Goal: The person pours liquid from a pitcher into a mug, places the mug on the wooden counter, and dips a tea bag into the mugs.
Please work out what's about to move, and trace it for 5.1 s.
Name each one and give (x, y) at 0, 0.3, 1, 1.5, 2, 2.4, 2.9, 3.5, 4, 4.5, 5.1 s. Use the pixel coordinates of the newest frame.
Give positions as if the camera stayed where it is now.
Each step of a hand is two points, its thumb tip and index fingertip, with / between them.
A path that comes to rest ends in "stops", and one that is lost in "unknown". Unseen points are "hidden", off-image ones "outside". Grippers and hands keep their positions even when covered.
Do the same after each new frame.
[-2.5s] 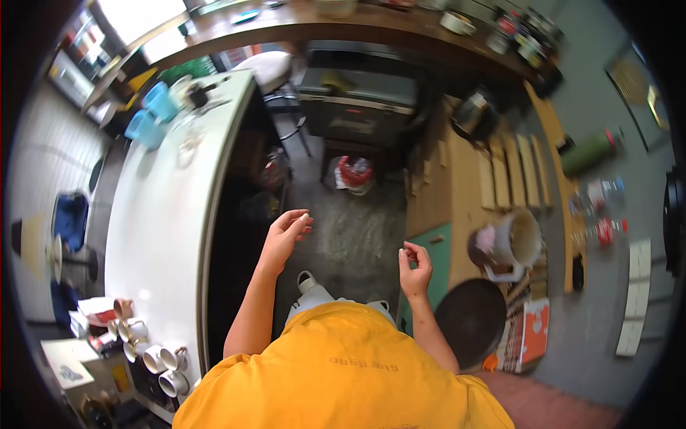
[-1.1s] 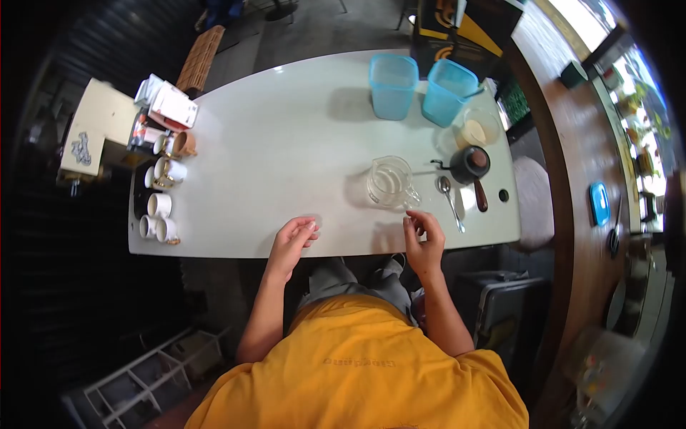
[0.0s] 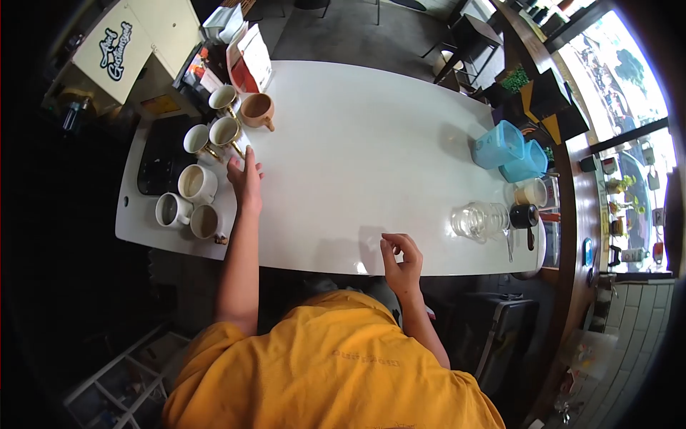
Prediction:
white mug with gold handle: (228, 136) (228, 135) (410, 261) (472, 304) (420, 374) (383, 423) outside outside outside outside outside
left hand: (249, 149)/(240, 154) (241, 147)/(246, 149) (413, 283)/(406, 279) (474, 304)/(462, 301) (427, 367)/(417, 366) (389, 424)/(376, 417) outside outside outside outside outside
right hand: (386, 242)/(386, 237) (412, 247)/(413, 243) (460, 291)/(472, 261) (468, 315)/(499, 290) (407, 377)/(448, 381) (368, 423)/outside outside outside outside outside unknown

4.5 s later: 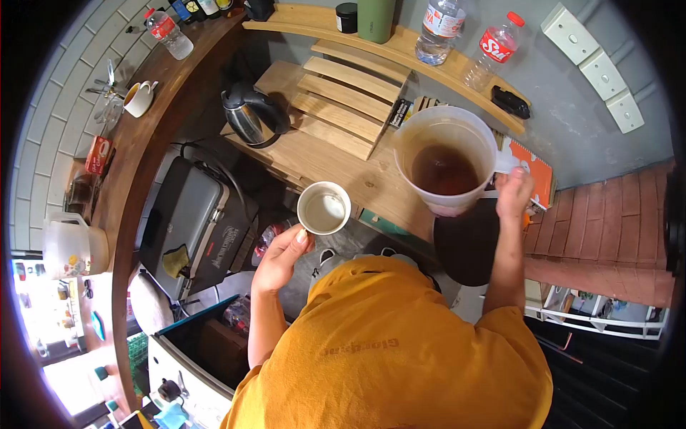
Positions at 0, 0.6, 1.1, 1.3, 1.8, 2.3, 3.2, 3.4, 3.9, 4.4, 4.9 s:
white mug with gold handle: (324, 208) (383, 204) (390, 220) (385, 221) (381, 218) (375, 212) (375, 202) (376, 203) (381, 202) stops
translucent plastic pitcher of dark tea: (446, 160) (514, 199) (513, 220) (504, 225) (488, 217) (480, 207) (477, 193) stops
left hand: (306, 234)/(311, 250) (361, 234)/(361, 248) (376, 249)/(374, 261) (371, 254)/(378, 262) (363, 254)/(369, 263) (361, 247)/(365, 257) (359, 236)/(367, 247) (359, 236)/(367, 249) (363, 233)/(368, 252) (364, 235)/(371, 251) (369, 236)/(379, 245)
right hand: (517, 163)/(504, 182) (636, 215)/(591, 196) (650, 228)/(599, 195) (645, 230)/(593, 210) (635, 212)/(588, 209) (625, 200)/(581, 203) (614, 166)/(584, 190) (613, 168)/(584, 191) unknown

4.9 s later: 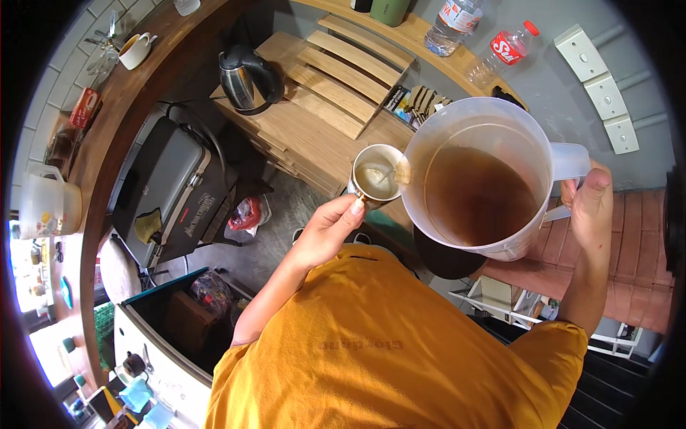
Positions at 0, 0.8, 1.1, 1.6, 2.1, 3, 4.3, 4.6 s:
white mug with gold handle: (378, 174) (382, 175) (383, 176) (383, 177) (381, 178) (379, 184) (387, 185) (388, 185)
translucent plastic pitcher of dark tea: (479, 177) (482, 177) (483, 179) (481, 182) (479, 180) (482, 186) hidden (491, 187)
left hand: (360, 206)/(369, 219) (366, 207)/(364, 223) (366, 208)/(365, 226) (366, 210)/(365, 227) (365, 212)/(364, 227) (361, 215)/(358, 235) (369, 218)/(360, 236) (370, 217)/(362, 236)
right hand: (603, 171)/(573, 192) (607, 174)/(575, 192) (607, 175)/(574, 193) (605, 183)/(572, 197) (606, 182)/(572, 195) (612, 193)/(577, 202) unknown

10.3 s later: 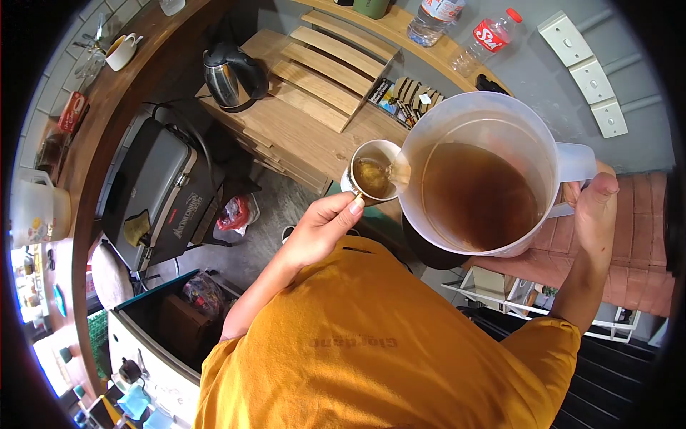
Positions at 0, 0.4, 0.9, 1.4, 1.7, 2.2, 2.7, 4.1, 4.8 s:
translucent plastic pitcher of dark tea: (480, 173) (479, 176) (479, 174) (480, 176) (481, 178) (483, 182) (482, 189) (473, 182) (478, 182)
right hand: (612, 178)/(575, 191) (611, 182)/(574, 192) (614, 180)/(572, 189) (614, 186)/(571, 193) (612, 184)/(572, 197) (614, 192)/(577, 203) (616, 202)/(577, 209) (604, 187)/(570, 200) (605, 185)/(572, 198)

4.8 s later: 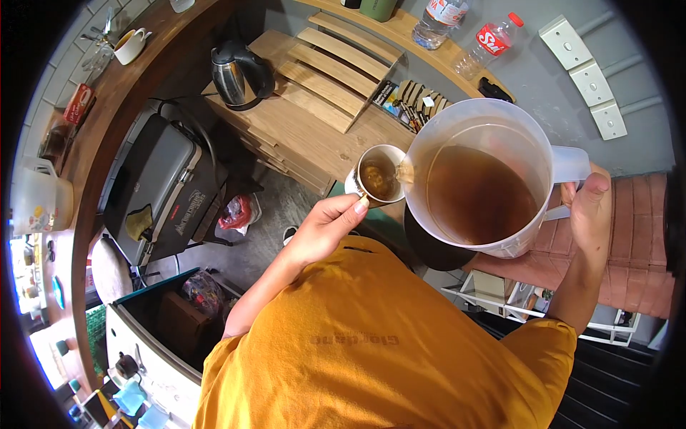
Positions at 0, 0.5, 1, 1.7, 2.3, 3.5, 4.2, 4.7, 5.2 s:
white mug with gold handle: (379, 176) (382, 179) (385, 182) (387, 179) (336, 158) (339, 166) (147, 131) (90, 115) (85, 106)
translucent plastic pitcher of dark tea: (480, 177) (482, 182) (483, 187) (483, 189) (435, 158) (405, 150) (392, 145) (392, 145) hidden
left hand: (363, 205)/(353, 225) (365, 206)/(354, 228) (368, 210)/(356, 230) (368, 205)/(359, 226) (316, 185)/(314, 208) (321, 201)/(321, 218) (133, 159)/(142, 183) (78, 137)/(84, 151) (78, 122)/(86, 125)

